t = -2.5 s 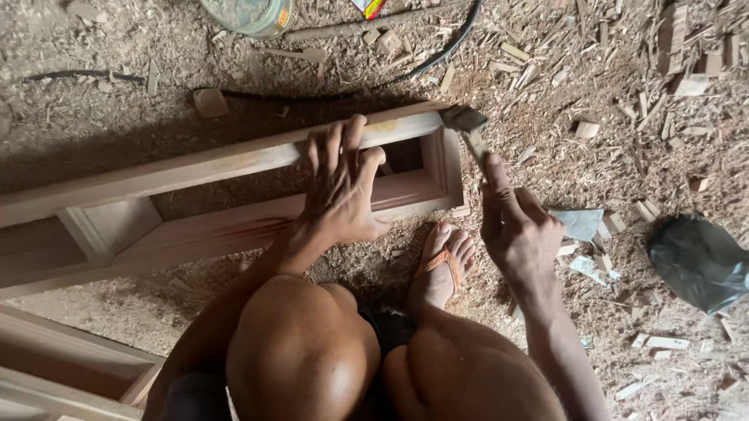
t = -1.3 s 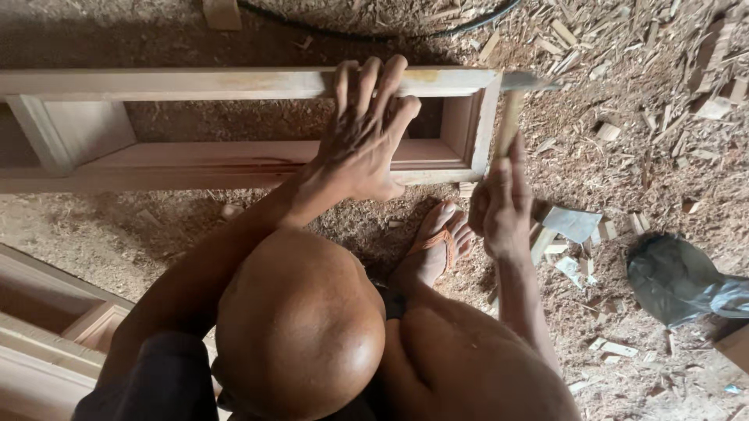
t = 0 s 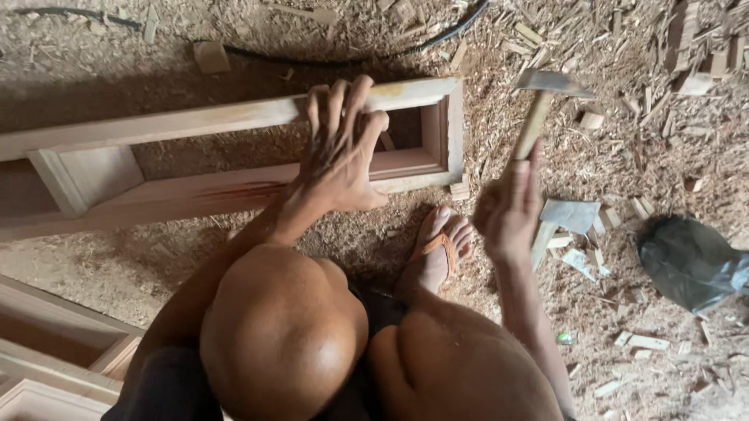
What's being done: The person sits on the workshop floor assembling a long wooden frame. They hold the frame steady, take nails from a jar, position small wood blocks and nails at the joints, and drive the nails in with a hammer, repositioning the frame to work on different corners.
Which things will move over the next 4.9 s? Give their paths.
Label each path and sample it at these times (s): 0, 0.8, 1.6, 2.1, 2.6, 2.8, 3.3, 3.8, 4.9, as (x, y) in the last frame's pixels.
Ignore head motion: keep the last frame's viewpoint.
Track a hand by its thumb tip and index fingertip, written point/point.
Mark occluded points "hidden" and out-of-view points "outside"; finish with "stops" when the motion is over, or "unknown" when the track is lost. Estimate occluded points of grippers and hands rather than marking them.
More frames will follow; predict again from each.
long wooden frame: (234, 158) (230, 158) (218, 161) (179, 124) (165, 145) stops
wooden-handled hammer: (532, 123) (486, 136) (504, 76) (571, 40) (532, 122) (529, 126) (513, 139) (507, 143) (501, 140)
left hand: (375, 186)/(376, 121) (214, 138)/(208, 91) (198, 140)/(200, 96) (159, 138)/(173, 123) (179, 30)/(178, 25) outside outside outside outside
right hand: (524, 171)/(537, 139) (490, 180)/(504, 149) (476, 129)/(488, 144) (463, 123)/(496, 96) (466, 161)/(483, 158) (466, 169)/(480, 165) (460, 180)/(472, 175) (458, 182)/(467, 169) (453, 182)/(463, 183)

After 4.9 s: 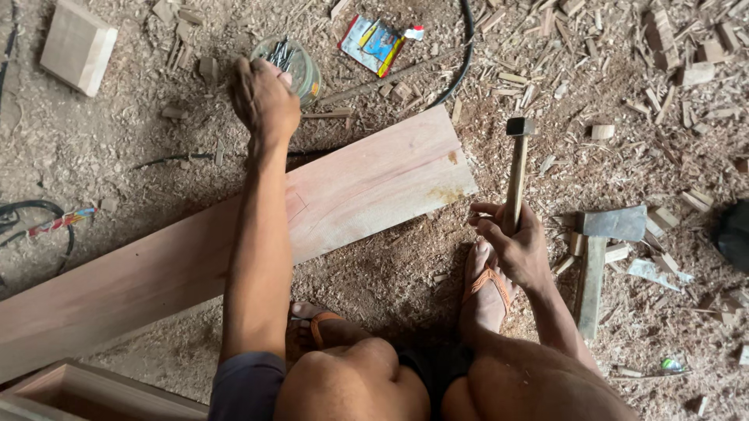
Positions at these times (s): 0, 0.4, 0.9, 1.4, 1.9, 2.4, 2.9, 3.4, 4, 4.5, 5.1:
wooden-handled hammer: (516, 173) (518, 176) (557, 156) (472, 136) (504, 130) (608, 165) (477, 138) (517, 161) (471, 198) (470, 202) (475, 204)
left hand: (288, 94)/(266, 65) (357, 91)/(364, 74) (434, 118)/(431, 118) (434, 118)/(438, 113) (432, 119)/(439, 108) (416, 99)/(428, 45) (377, 107)/(377, 50) (375, 107)/(387, 65) (275, 66)/(274, 59) (294, 75)/(275, 49) (356, 110)/(359, 102)
right hand: (483, 221)/(492, 219) (495, 211)/(492, 216) (536, 189)/(541, 188) (498, 189)/(498, 140) (520, 179)/(522, 140) (554, 182)/(555, 136) (529, 172)/(526, 144) (511, 184)/(507, 147) (487, 251)/(490, 209) (486, 250)/(487, 206) (482, 242)/(495, 203)

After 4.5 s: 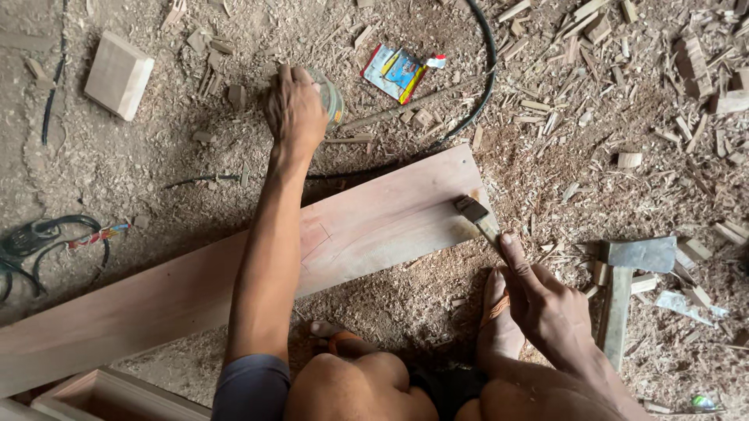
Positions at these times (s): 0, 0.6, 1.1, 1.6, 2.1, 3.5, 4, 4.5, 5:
long wooden frame: (240, 275) (240, 275) (240, 275) (240, 275) (240, 275) (240, 275) (286, 257) (290, 218) (286, 212)
wooden-handled hammer: (490, 232) (495, 232) (576, 237) (534, 279) (548, 244) (564, 281) (538, 227) (555, 233) (555, 223)
left hand: (318, 102)/(300, 78) (378, 142)/(382, 134) (481, 216)/(478, 212) (487, 218)/(488, 211) (474, 213)/(474, 200) (404, 210)/(401, 172) (396, 227)/(420, 193) (331, 166)/(380, 115) (330, 167)/(372, 112)
right hand: (507, 280)/(508, 237) (502, 272)/(516, 232) (569, 283)/(598, 249) (560, 303)/(557, 274) (576, 303)/(585, 270) (552, 281)/(547, 263) (549, 265)/(557, 241) (544, 272)/(534, 265) (535, 267)/(536, 256)

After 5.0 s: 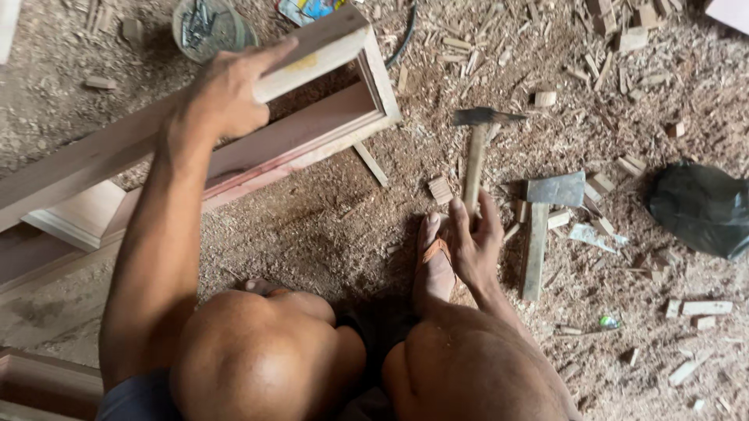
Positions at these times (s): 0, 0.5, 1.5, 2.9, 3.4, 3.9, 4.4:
long wooden frame: (199, 158) (204, 206) (146, 231) (238, 198) (231, 189) (216, 176) (205, 179)
wooden-handled hammer: (475, 159) (623, 123) (394, 72) (444, 142) (519, 128) (500, 126) (501, 109)
left hand: (244, 107)/(286, 45) (327, 202)/(299, 131) (149, 188)/(132, 197) (76, 255)/(86, 266) (98, 191)/(84, 176) (270, 140)/(285, 101) (256, 165)/(274, 121)
right hand: (457, 204)/(459, 195) (635, 124)/(612, 134) (353, 86)/(362, 79) (398, 161)/(390, 142) (462, 94)/(473, 104) (488, 146)/(498, 155) (488, 129)/(494, 140)

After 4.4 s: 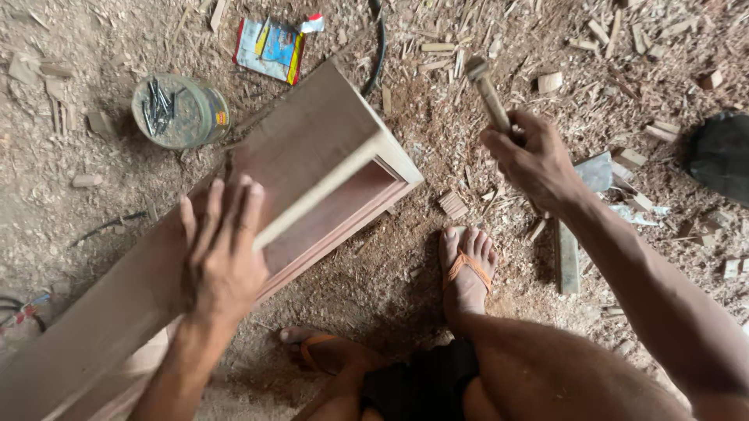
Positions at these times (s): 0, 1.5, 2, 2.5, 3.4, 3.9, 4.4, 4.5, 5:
long wooden frame: (211, 251) (206, 299) stops
wooden-handled hammer: (496, 110) (469, 265) (500, 215) (484, 192) (461, 209) (424, 162) (486, 154) (709, 197) (433, 150)
left hand: (255, 233)/(260, 191) (312, 108)/(322, 97) (379, 140)/(378, 131) (368, 148)/(365, 137) (380, 139)/(378, 135) (333, 135)/(332, 89) (326, 115)/(319, 84) (324, 115)/(317, 84) (327, 118)/(326, 94)
right hand: (486, 135)/(496, 144) (441, 297)/(447, 290) (488, 253)/(494, 230) (485, 240)/(487, 215) (456, 229)/(468, 193) (472, 204)/(458, 170) (505, 192)/(468, 166) (487, 179)/(455, 149) (487, 188)/(470, 156)

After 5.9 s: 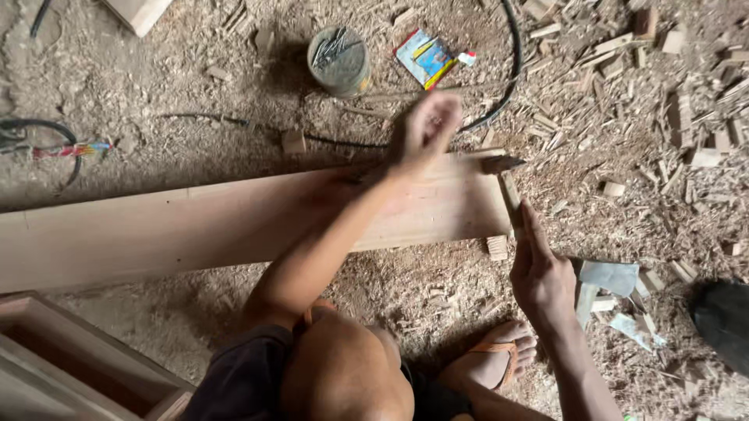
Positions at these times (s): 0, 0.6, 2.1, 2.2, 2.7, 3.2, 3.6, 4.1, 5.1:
long wooden frame: (252, 222) (252, 222) (252, 222) (252, 222) (252, 222) (252, 222) (252, 222) (276, 206) (248, 176)
wooden-handled hammer: (509, 193) (510, 197) (564, 243) (576, 251) (531, 279) (535, 262) (536, 278) (524, 276) (524, 274)
left hand: (452, 109)/(450, 101) (339, 55)/(327, 44) (491, 216)/(500, 213) (488, 218)/(499, 215) (485, 219)/(494, 202) (492, 221)/(491, 207) (471, 186)/(485, 157) (484, 154)/(480, 151) (472, 88)/(440, 96)
right hand: (526, 238)/(529, 206) (520, 238)/(521, 209) (573, 291)/(564, 268) (573, 299)/(580, 273) (527, 305)/(559, 276) (541, 305)/(559, 272) (527, 301)/(549, 278) (516, 305)/(532, 281) (520, 302)/(532, 283)

